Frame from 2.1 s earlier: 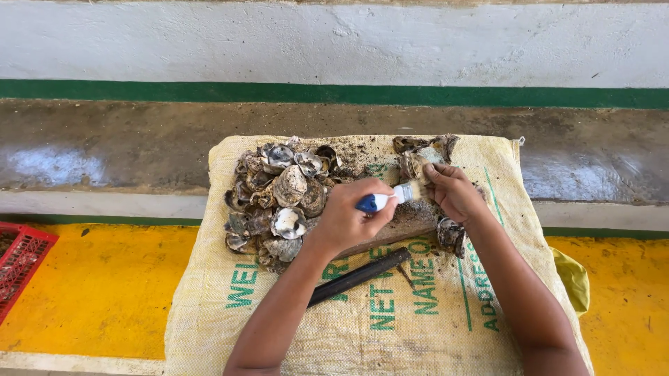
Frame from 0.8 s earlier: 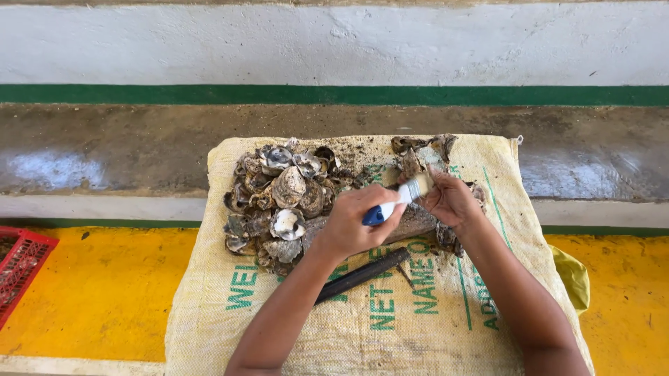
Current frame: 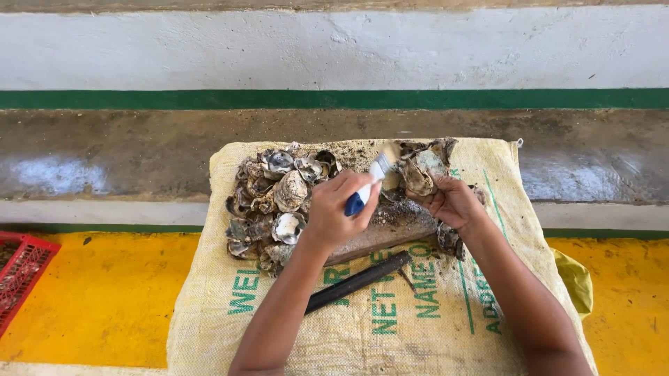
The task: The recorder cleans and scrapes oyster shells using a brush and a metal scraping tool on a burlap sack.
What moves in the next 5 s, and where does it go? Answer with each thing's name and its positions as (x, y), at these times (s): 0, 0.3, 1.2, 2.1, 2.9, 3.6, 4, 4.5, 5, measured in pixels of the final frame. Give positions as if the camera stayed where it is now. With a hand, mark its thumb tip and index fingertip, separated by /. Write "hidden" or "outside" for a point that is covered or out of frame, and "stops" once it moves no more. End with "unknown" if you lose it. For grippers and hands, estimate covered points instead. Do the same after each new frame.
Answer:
white and blue paintbrush: (371, 179) (370, 180) (396, 195) (370, 180) (394, 192) (386, 183) (401, 199) (379, 185) (392, 193)
rough tan oyster shell: (416, 179) (418, 176) (427, 178) (422, 173) (422, 173) (419, 172) (426, 166) (426, 166) (421, 169)
left hand: (384, 191)/(379, 186) (374, 180)/(368, 177) (401, 203)/(393, 197) (368, 179)/(368, 175) (391, 206)/(392, 202) (394, 199)/(390, 188) (400, 213)/(401, 209) (382, 192)/(380, 188) (391, 211)/(391, 210)
right hand: (436, 179)/(422, 178) (440, 178)/(420, 175) (416, 190)/(416, 184) (420, 193)/(415, 179) (424, 191)/(422, 152) (422, 190)/(422, 152) (439, 176)/(434, 143) (442, 174)/(431, 153) (432, 177)/(427, 161)

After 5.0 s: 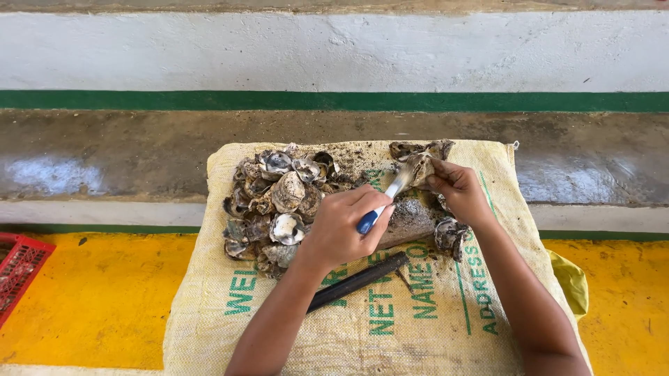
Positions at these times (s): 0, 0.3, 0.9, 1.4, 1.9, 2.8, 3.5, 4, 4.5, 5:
white and blue paintbrush: (390, 193) (382, 183) (176, 208) (190, 204) (232, 199) (328, 232) stops
black metal scraping tool: (356, 281) (356, 281) (356, 281) (356, 281) (356, 281) (356, 281) (364, 298) (348, 238) (363, 243) (373, 244)
rough tan oyster shell: (418, 169) (423, 168) (376, 180) hidden hidden (279, 154) stops
dark hollow oyster shell: (405, 149) (405, 149) (405, 149) (405, 149) (405, 149) (405, 149) (406, 145) (422, 189) (426, 206) (424, 207)
left hand: (389, 212)/(389, 210) (387, 199)/(385, 191) (170, 229)/(152, 220) (189, 219)/(170, 214) (233, 209)/(221, 206) (328, 273)/(349, 260) (340, 327)/(331, 302) (324, 287)/(318, 255) (342, 281)/(336, 248) (352, 281)/(348, 250)
right hand: (430, 177)/(425, 161) (439, 174)/(433, 157) (388, 182)/(379, 166) (281, 147)/(284, 146) (312, 149)/(314, 144) (422, 147)/(404, 134) (425, 139)/(423, 136) (438, 186)/(427, 173) (436, 201)/(429, 193) (437, 203)/(432, 195)

